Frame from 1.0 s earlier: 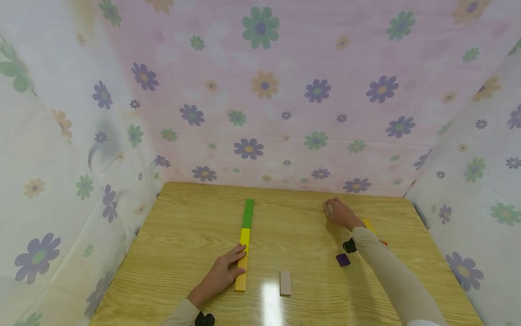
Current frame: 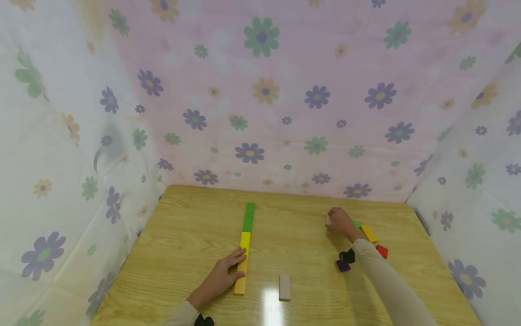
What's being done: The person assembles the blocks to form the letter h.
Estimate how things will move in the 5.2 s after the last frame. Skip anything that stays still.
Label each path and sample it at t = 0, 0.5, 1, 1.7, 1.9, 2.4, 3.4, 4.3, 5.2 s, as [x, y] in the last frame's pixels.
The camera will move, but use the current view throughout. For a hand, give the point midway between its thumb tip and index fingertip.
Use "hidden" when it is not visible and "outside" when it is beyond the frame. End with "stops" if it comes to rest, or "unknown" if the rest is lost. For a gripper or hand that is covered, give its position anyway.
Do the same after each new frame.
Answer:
plain wooden rectangular block: [328, 219] [330, 221] [326, 224] [318, 229] [314, 231] [307, 237] [297, 246] [291, 253] [287, 261]
right hand: [332, 221] [332, 221] [329, 225] [320, 230] [316, 233] [309, 239] [299, 247] [292, 255] [289, 263]

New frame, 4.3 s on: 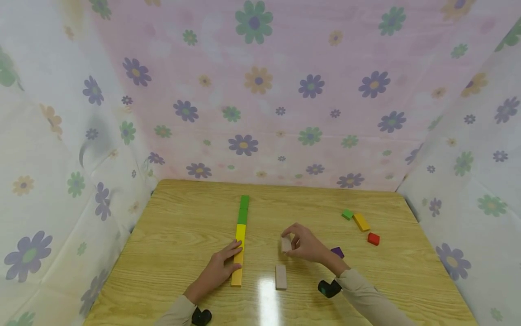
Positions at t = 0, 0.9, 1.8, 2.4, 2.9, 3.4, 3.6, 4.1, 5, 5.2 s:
plain wooden rectangular block: [287, 244] [283, 253] stops
right hand: [287, 247] [284, 254] [283, 258] [282, 260] [281, 261] [281, 262] [282, 263] [282, 263] [287, 256] [292, 253]

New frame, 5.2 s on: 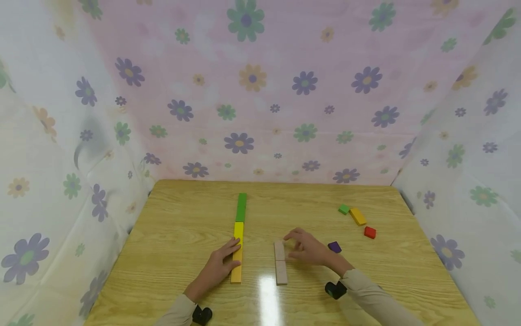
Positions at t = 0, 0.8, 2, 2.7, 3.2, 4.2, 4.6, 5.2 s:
right hand: [290, 249] [306, 240] [333, 222] [349, 217] [358, 217] [365, 221] stops

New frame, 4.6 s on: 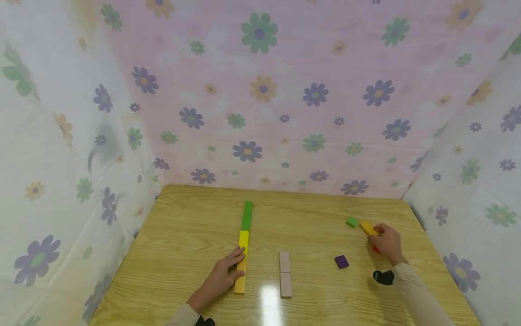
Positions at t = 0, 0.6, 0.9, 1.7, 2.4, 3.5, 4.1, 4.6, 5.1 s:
orange rectangular block: [369, 229] [367, 226] [362, 224] [332, 228] [310, 231] [285, 234] [274, 235] [268, 235] [262, 234]
right hand: [377, 234] [376, 231] [369, 228] [341, 231] [318, 234] [293, 238] [282, 238] [275, 237] [269, 237]

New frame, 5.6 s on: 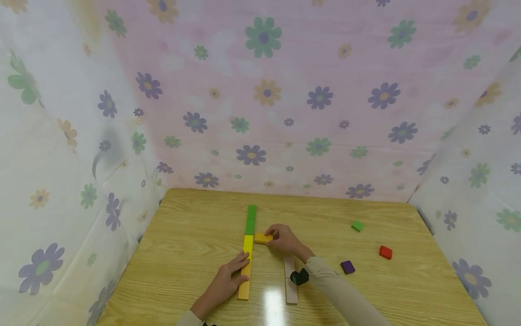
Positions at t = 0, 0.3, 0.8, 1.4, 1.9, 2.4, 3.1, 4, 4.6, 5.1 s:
right hand: [270, 241] [270, 242] [270, 242] [273, 242] [285, 241] [297, 241] [314, 248] [335, 256] [348, 264] [348, 270]

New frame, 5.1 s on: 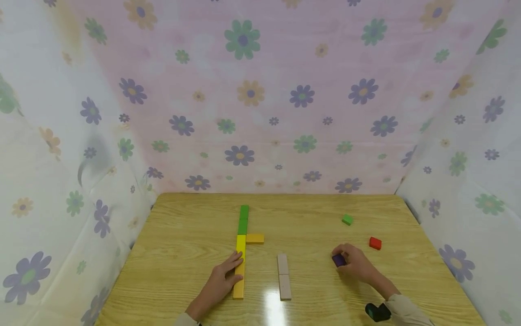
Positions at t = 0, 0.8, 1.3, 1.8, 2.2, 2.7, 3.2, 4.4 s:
purple square block: [339, 260] [338, 260] [332, 254] [319, 245] [309, 241] [296, 237] [286, 235] [272, 237]
right hand: [339, 263] [342, 262] [336, 256] [323, 248] [313, 244] [300, 239] [289, 238] [275, 240]

